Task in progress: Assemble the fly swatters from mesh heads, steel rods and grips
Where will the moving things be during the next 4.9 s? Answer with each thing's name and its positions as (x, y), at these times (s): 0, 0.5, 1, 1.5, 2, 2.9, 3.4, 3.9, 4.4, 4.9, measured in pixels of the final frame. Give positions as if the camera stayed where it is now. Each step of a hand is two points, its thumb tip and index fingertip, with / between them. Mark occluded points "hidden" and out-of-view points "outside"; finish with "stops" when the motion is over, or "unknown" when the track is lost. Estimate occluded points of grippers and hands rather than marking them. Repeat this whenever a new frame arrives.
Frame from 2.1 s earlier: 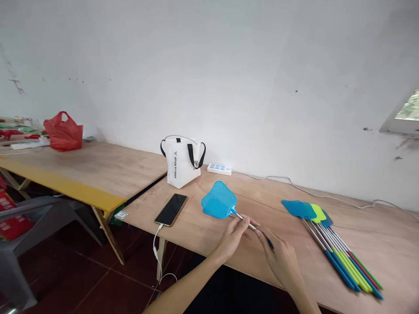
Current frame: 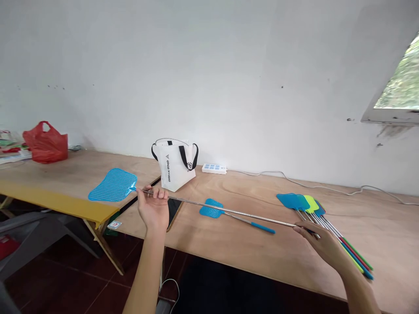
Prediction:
blue telescopic fly swatter: (204, 205) (214, 210) (210, 213) (210, 209) (216, 206) (229, 216) (228, 211) (237, 218) stops
blue telescopic fly swatter: (236, 218) (236, 218) (236, 218) (236, 218) (236, 218) (236, 218) (236, 218) (236, 218) (236, 218) (245, 223)
left hand: (136, 183)/(150, 189) (146, 186)/(154, 187) (156, 187)/(162, 208) (170, 182)/(174, 194) (160, 183)/(173, 188) (222, 207)/(231, 214) (240, 213)/(250, 219) (248, 232)/(240, 248) (240, 228)/(236, 238) (240, 227)/(235, 238)
right hand: (294, 228)/(293, 228) (308, 225)/(308, 231) (310, 220)/(319, 241) (301, 229)/(302, 230) (306, 233)/(303, 231) (262, 230)/(258, 230) (245, 229)/(240, 221) (255, 230)/(245, 225) (249, 233)/(243, 234) (254, 229)/(246, 222)

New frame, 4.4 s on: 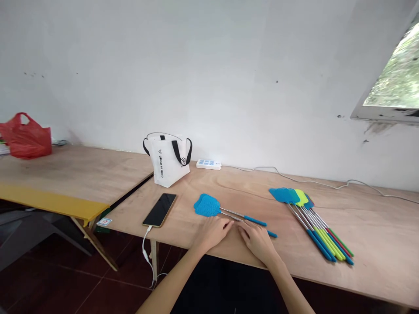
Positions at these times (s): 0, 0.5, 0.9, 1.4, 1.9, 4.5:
blue telescopic fly swatter: (230, 213) (230, 212) (243, 208) (290, 212) (290, 218) (235, 217)
blue telescopic fly swatter: (234, 218) (236, 217) (244, 211) (293, 211) (294, 216) (294, 216)
left hand: (232, 222)/(228, 231) (232, 221)/(228, 232) (232, 222)/(228, 234) (233, 222)/(228, 233) (232, 221)/(228, 232) (163, 165)/(164, 167)
right hand: (241, 227)/(235, 228) (246, 223)/(238, 216) (261, 221)/(251, 214) (296, 218)/(293, 215) (251, 224)/(244, 215) (317, 267)/(311, 262)

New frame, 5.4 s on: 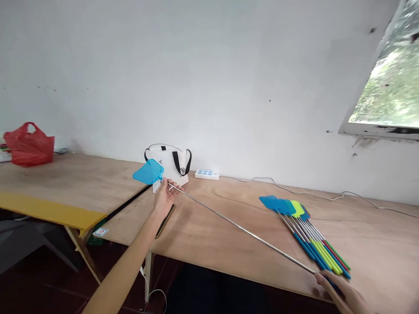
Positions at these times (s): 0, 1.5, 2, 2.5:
blue telescopic fly swatter: (232, 223) (235, 225) (236, 225) (212, 205)
left hand: (167, 176)/(170, 183) (173, 172)/(176, 181) (202, 190)/(206, 198) (221, 208)/(228, 218)

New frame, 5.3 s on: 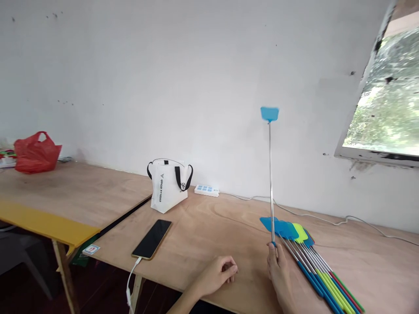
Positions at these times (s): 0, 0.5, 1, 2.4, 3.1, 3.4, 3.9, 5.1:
blue telescopic fly swatter: hidden hidden hidden (233, 195) (246, 190) (248, 191) stops

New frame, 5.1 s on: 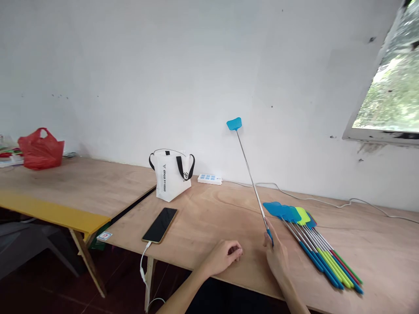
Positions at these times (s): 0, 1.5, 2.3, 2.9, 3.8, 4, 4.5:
blue telescopic fly swatter: (252, 180) (257, 177) (260, 179) (261, 176) (280, 172) (284, 172) (288, 171)
right hand: (267, 234)/(266, 222) (279, 230)/(276, 214) (281, 233)/(279, 219) (278, 230)/(280, 219) (288, 227)/(288, 223) (290, 228)/(290, 223) (291, 228)/(293, 223)

